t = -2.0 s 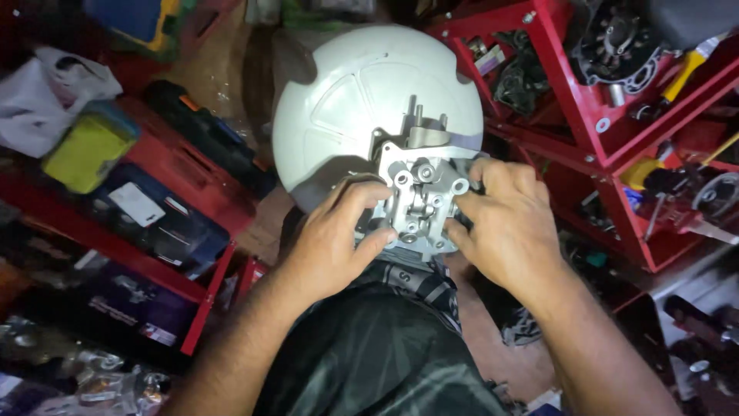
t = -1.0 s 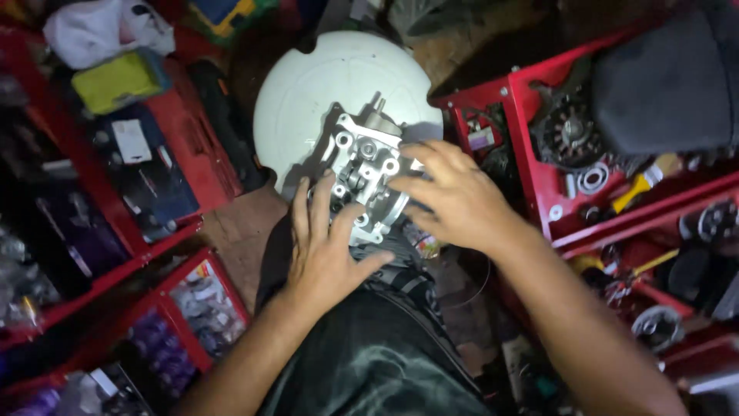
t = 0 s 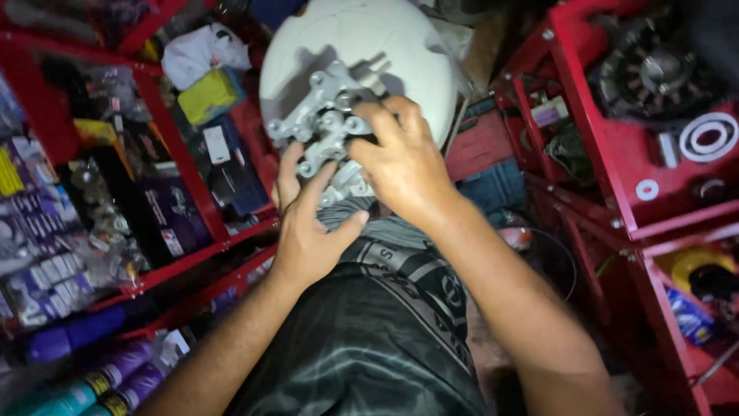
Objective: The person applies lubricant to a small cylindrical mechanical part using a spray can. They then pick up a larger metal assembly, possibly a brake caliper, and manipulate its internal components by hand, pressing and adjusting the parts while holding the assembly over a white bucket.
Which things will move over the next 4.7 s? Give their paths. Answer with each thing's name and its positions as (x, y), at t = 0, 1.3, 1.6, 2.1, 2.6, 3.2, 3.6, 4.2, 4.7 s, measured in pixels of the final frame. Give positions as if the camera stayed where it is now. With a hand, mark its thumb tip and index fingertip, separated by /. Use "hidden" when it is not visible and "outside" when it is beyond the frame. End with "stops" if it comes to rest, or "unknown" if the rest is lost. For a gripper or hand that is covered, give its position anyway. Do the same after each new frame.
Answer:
silver metal engine cylinder head: (328, 129) (334, 132) (331, 134) (330, 138) (322, 144) (324, 139) (328, 138) (320, 134) (337, 137)
left hand: (364, 216)/(333, 163) (361, 211)/(346, 163) (359, 213)/(341, 168) (365, 212)/(343, 169) (372, 216)/(349, 175) (365, 221)/(343, 168) (364, 220)/(345, 171) (351, 213)/(334, 164) (357, 217)/(346, 165)
right hand: (359, 159)/(357, 152) (357, 146)/(366, 159) (361, 160)/(367, 161) (365, 172)/(366, 156) (344, 165)/(353, 155) (345, 165)/(355, 151) (333, 175)/(351, 157) (327, 164)/(350, 145) (364, 161)/(352, 152)

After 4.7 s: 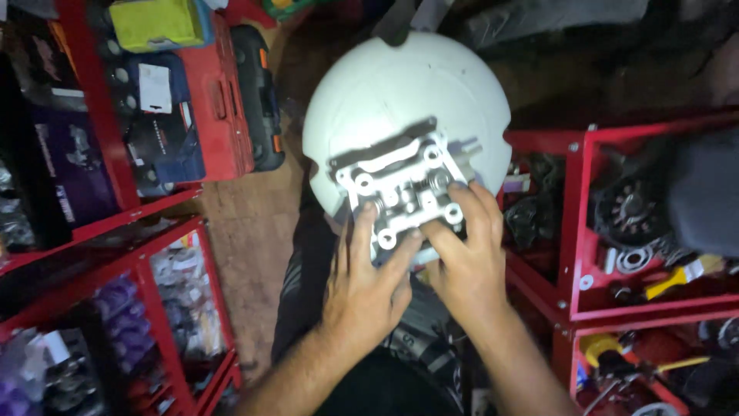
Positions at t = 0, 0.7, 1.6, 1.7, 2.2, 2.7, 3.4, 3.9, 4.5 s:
silver metal engine cylinder head: (406, 198) (409, 196) (407, 199) (407, 199) (410, 196) (406, 194) (407, 187) (418, 193) (423, 195)
left hand: (401, 281)/(416, 234) (386, 255)/(389, 237) (413, 286)/(416, 232) (414, 284)/(416, 230) (414, 278)/(404, 229) (417, 272)/(409, 233) (417, 277)/(406, 231) (403, 256)/(401, 243) (378, 237)/(393, 231)
right hand: (432, 233)/(427, 224) (425, 235)/(436, 222) (416, 236)/(429, 216) (414, 234)/(427, 218) (415, 229)/(431, 214) (422, 224)/(439, 211) (444, 222)/(439, 215) (432, 242)/(452, 226) (449, 243)/(470, 233)

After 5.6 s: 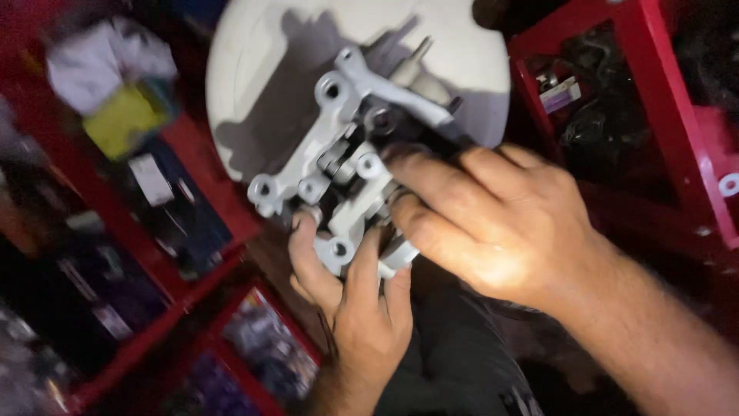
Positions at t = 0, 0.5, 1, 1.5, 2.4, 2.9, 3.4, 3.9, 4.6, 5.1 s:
silver metal engine cylinder head: (356, 162) (364, 173) (365, 174) (363, 179) (366, 155) (374, 168) (373, 169) (374, 161) (380, 168) (380, 166)
left hand: (403, 261)/(377, 230) (410, 265)/(370, 236) (410, 258)/(373, 235) (403, 261)/(373, 234) (403, 250)/(370, 227) (419, 262)/(383, 236) (414, 262)/(375, 235) (420, 262)/(378, 230) (422, 253)/(390, 228) (416, 255)/(389, 230)
right hand: (409, 182)/(410, 203) (416, 195)/(400, 173) (407, 196)/(408, 211) (410, 196)/(414, 219) (429, 178)/(441, 216) (432, 184)/(446, 220) (436, 190)/(445, 234) (426, 188)/(438, 220) (437, 200)/(438, 218) (436, 190)/(436, 209)

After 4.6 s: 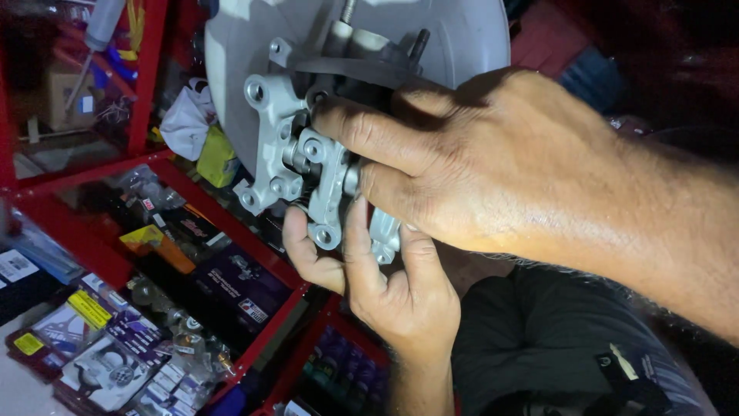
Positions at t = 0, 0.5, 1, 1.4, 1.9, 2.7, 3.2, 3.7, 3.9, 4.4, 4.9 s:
silver metal engine cylinder head: (330, 143) (330, 142) (321, 146) (322, 148) (324, 150) (328, 154) (347, 132) (330, 139) (325, 146) (324, 142) (327, 139)
left hand: (406, 217)/(365, 199) (404, 219)/(369, 201) (395, 214)/(361, 202) (400, 242)/(364, 220) (351, 214)/(241, 194) (359, 218)/(301, 181) (365, 205)/(318, 167) (357, 214)/(306, 174) (360, 205)/(305, 175) (365, 201)/(308, 180) (360, 208)/(316, 172)
right hand: (400, 158)/(407, 177) (393, 148)/(398, 168) (378, 144)/(409, 168) (389, 143)/(399, 170) (391, 147)/(373, 185) (393, 201)/(384, 176) (436, 169)/(394, 151) (389, 162)/(378, 153) (384, 160)/(381, 160) (392, 157)/(400, 163) (389, 151)/(411, 166)

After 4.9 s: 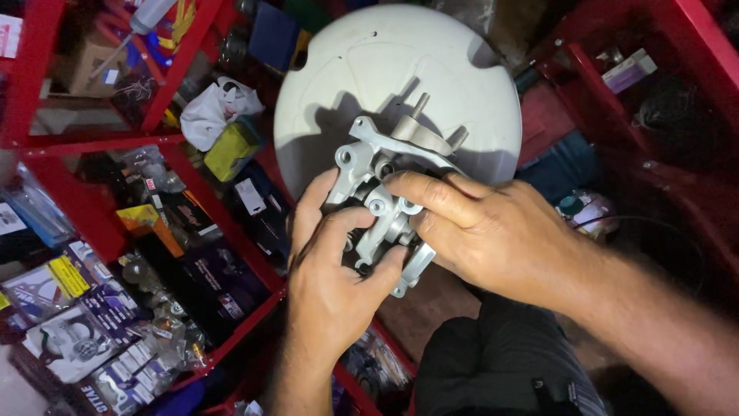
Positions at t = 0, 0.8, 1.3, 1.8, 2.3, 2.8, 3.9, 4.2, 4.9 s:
silver metal engine cylinder head: (386, 199) (389, 195) (397, 191) (398, 193) (390, 198) (387, 199) (376, 211) (370, 213) (370, 214)
left hand: (397, 253)/(372, 221) (408, 238)/(374, 212) (394, 266)/(378, 209) (389, 258)/(365, 207) (387, 275)/(317, 155) (310, 204)/(308, 150) (383, 274)/(319, 136) (369, 283)/(322, 203) (384, 276)/(378, 252)
right hand: (432, 219)/(445, 233) (429, 207)/(433, 214) (420, 221)/(431, 209) (408, 230)/(426, 214) (421, 213)/(453, 230) (434, 206)/(439, 232) (386, 252)/(397, 228) (404, 244)/(405, 232) (391, 249)/(413, 243)

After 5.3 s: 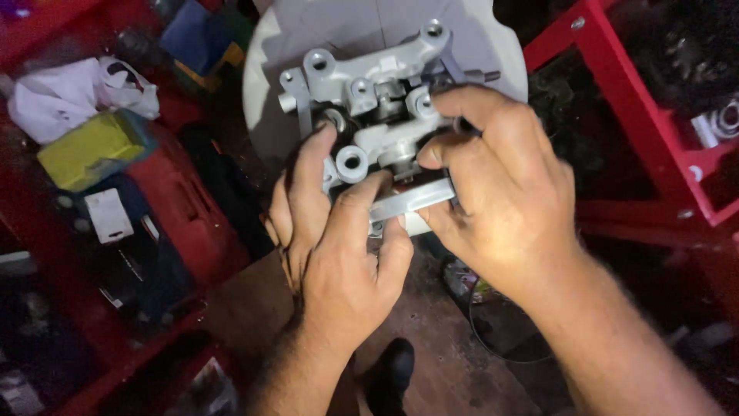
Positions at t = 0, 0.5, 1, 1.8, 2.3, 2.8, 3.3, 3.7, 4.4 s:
silver metal engine cylinder head: (379, 125) (377, 133) (374, 131) (380, 138) stops
left hand: (398, 220)/(385, 180) (397, 233)/(381, 187) (397, 230)/(378, 183) (401, 233)/(387, 189) (400, 236)/(384, 193) (400, 233)/(387, 190) stops
right hand: (398, 175)/(444, 160) (421, 174)/(432, 160) (417, 181)/(431, 161) (420, 183)/(439, 167) (413, 204)/(435, 168) (428, 193)/(436, 163) (425, 191)/(436, 167) (432, 187)/(435, 169) (442, 203)/(444, 152)

